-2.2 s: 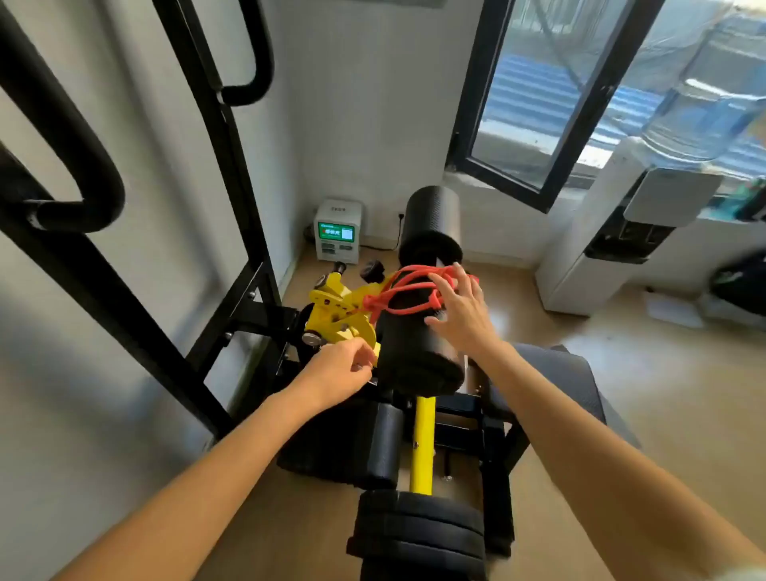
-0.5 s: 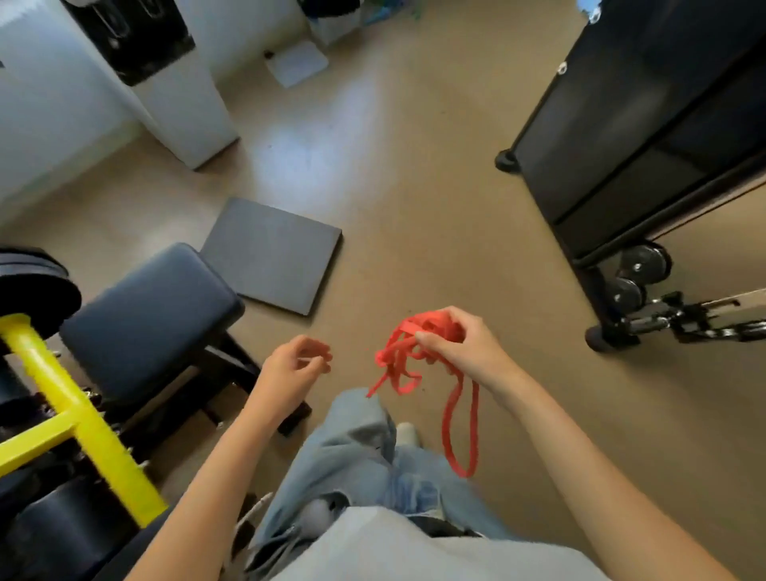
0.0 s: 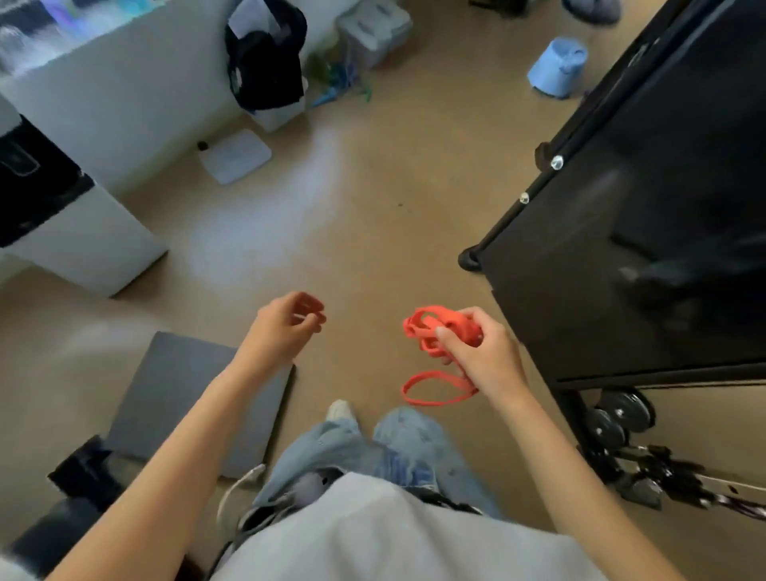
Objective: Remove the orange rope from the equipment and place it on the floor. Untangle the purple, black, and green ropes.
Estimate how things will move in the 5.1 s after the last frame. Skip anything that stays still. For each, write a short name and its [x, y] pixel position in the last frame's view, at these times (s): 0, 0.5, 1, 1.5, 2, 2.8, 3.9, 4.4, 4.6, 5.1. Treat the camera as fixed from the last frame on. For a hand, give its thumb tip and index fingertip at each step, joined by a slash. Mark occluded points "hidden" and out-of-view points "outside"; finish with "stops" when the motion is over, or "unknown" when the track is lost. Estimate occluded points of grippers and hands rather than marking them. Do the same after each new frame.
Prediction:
orange rope: [438, 333] [421, 120] [427, 36] outside outside outside outside [460, 10] stops
green band bundle with black loop: hidden outside outside outside outside outside [459, 23] stops
left hand: [310, 319]/[322, 314] [353, 61]/[363, 57] outside outside outside outside outside outside outside [627, 45]/[628, 45]
right hand: [436, 331]/[446, 332] [428, 44]/[433, 45] outside outside outside outside outside outside outside [625, 73]/[622, 77]

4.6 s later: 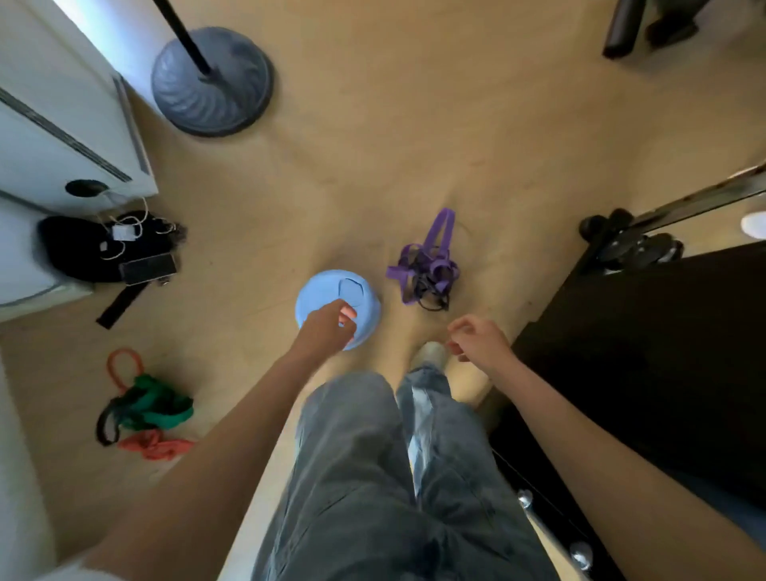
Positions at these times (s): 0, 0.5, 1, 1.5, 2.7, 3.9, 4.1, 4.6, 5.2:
tangled purple and black bands: [427, 268] [427, 268] [438, 257] [281, 225] outside [117, 433] [114, 428] [152, 394] [147, 397]
left hand: [344, 324]/[354, 320] [413, 258]/[418, 260] [386, 282]/[386, 272] [216, 261]/[250, 261] outside [117, 436]/[89, 455] [110, 447]/[106, 449] [100, 428]/[101, 431] [164, 401]/[144, 409]
right hand: [453, 335]/[445, 333] [450, 285]/[445, 279] [441, 273]/[445, 271] [303, 265]/[274, 245] outside [65, 450]/[78, 448] [67, 449]/[80, 440] [107, 420]/[87, 429] [68, 421]/[69, 416]

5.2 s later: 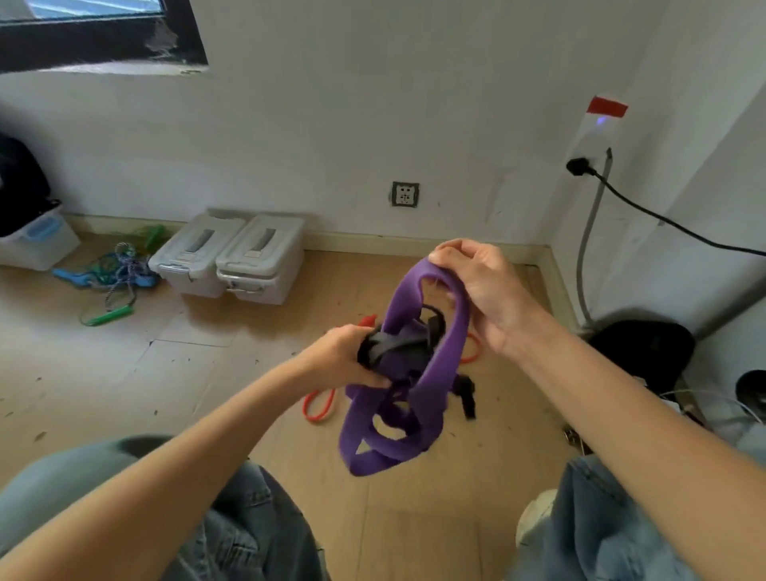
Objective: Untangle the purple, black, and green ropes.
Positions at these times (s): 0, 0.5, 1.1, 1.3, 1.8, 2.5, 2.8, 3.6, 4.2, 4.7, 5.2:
tangled purple and black bands: [407, 365] [411, 358] [445, 358] [425, 322] [372, 367] [467, 371] [401, 375] [441, 336] [407, 357] [398, 407] [406, 359]
left hand: [388, 387]/[390, 353] [371, 248]/[380, 266] [423, 365]/[422, 365] [371, 258]/[362, 266] [393, 268]/[395, 265] [456, 388]/[457, 357] [409, 308]/[416, 310] [438, 325]/[420, 285] [416, 295]/[414, 274] [419, 309]/[428, 288] [327, 244]/[334, 221]
right hand: [425, 252]/[432, 254] [385, 354]/[391, 330] [443, 265]/[447, 267] [465, 273]/[457, 275] [401, 347]/[398, 305] [478, 232]/[457, 232] [462, 274]/[449, 274] [480, 247]/[474, 250] [439, 302]/[454, 255] [430, 345]/[421, 323] [457, 304]/[469, 297]

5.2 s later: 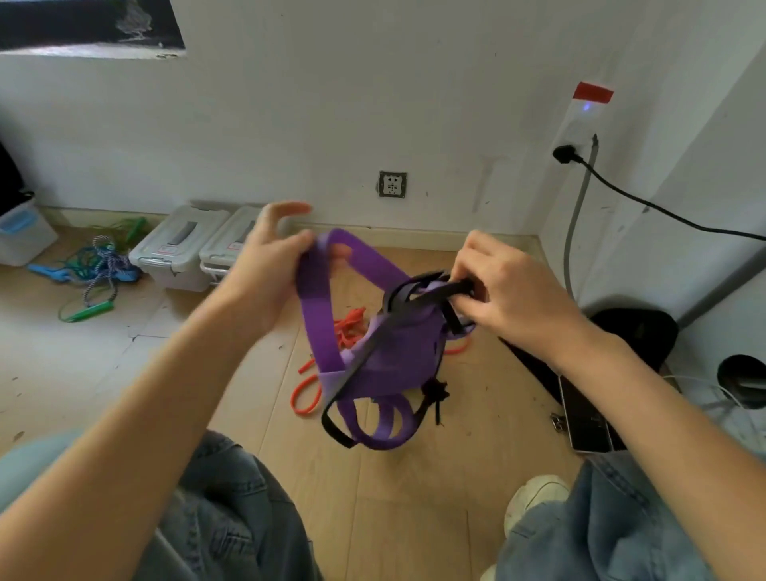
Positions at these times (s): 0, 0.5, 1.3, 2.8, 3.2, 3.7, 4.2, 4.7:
tangled purple and black bands: [389, 347] [447, 351] [441, 365] [441, 391] [399, 350] [439, 358] [418, 370] [368, 353]
left hand: [307, 231]/[313, 206] [446, 328]/[440, 297] [428, 398]/[423, 399] [473, 382]/[469, 339] [398, 206]/[417, 230] [342, 331]/[318, 298] [409, 272]/[419, 264] [386, 228]/[379, 255]
right hand: [441, 291]/[453, 284] [463, 239]/[473, 245] [417, 275]/[413, 268] [444, 240]/[441, 249] [389, 385]/[395, 377] [438, 289]/[442, 296] [458, 263]/[449, 272] [404, 328]/[392, 328]

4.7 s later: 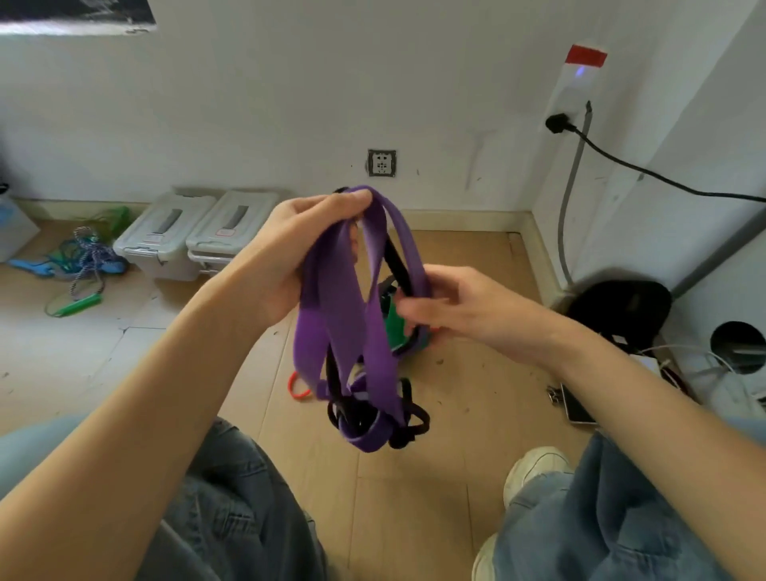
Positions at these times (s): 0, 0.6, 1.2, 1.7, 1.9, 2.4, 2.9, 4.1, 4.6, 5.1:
tangled purple and black bands: [359, 329] [440, 339] [409, 351] [443, 350] [420, 335] [422, 333] [389, 351] [417, 344] [402, 369] [415, 377]
left hand: [372, 197]/[366, 226] [419, 331]/[422, 338] [369, 189]/[394, 188] [438, 321]/[446, 318] [377, 210]/[394, 213] [403, 264]/[402, 275] [359, 231]/[381, 237] [408, 324]/[406, 257] [391, 326]/[397, 318] [424, 368]/[432, 361]
right hand: [396, 302]/[383, 303] [468, 171]/[460, 173] [387, 294]/[388, 298] [472, 163]/[455, 182] [401, 327]/[389, 313] [434, 208]/[438, 247] [413, 314]/[377, 273] [439, 200]/[442, 187] [443, 234]/[442, 258] [481, 181]/[457, 207]

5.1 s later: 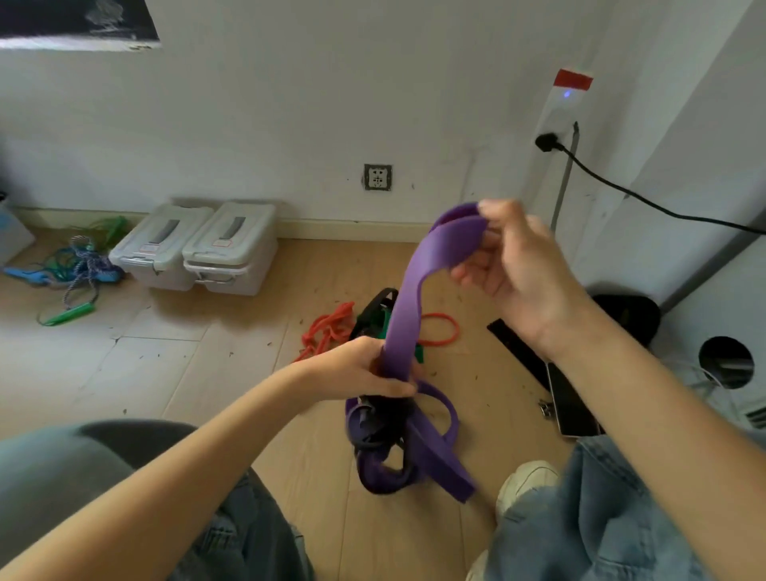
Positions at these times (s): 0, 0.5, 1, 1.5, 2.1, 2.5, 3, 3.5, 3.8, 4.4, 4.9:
tangled purple and black bands: [405, 389] [380, 330] [384, 320] [382, 361] [380, 373] [401, 378] [369, 327] [358, 360] [400, 403] [356, 409] [387, 364]
left hand: [414, 381]/[422, 373] [344, 214]/[358, 232] [388, 277]/[384, 248] [383, 298]/[396, 280] [381, 326]/[404, 289] [396, 330]/[401, 304] [362, 220]/[369, 217] [341, 286]/[320, 299] [411, 322]/[420, 313] [356, 224]/[372, 220] [368, 217]/[393, 231]
right hand: [467, 199]/[445, 224] [396, 292]/[388, 303] [423, 246]/[436, 256] [413, 273]/[404, 270] [395, 339]/[403, 326] [391, 290]/[403, 285] [413, 246]/[432, 220] [406, 257]/[397, 258] [422, 212]/[403, 213] [379, 298]/[371, 299] [387, 312]/[374, 308]

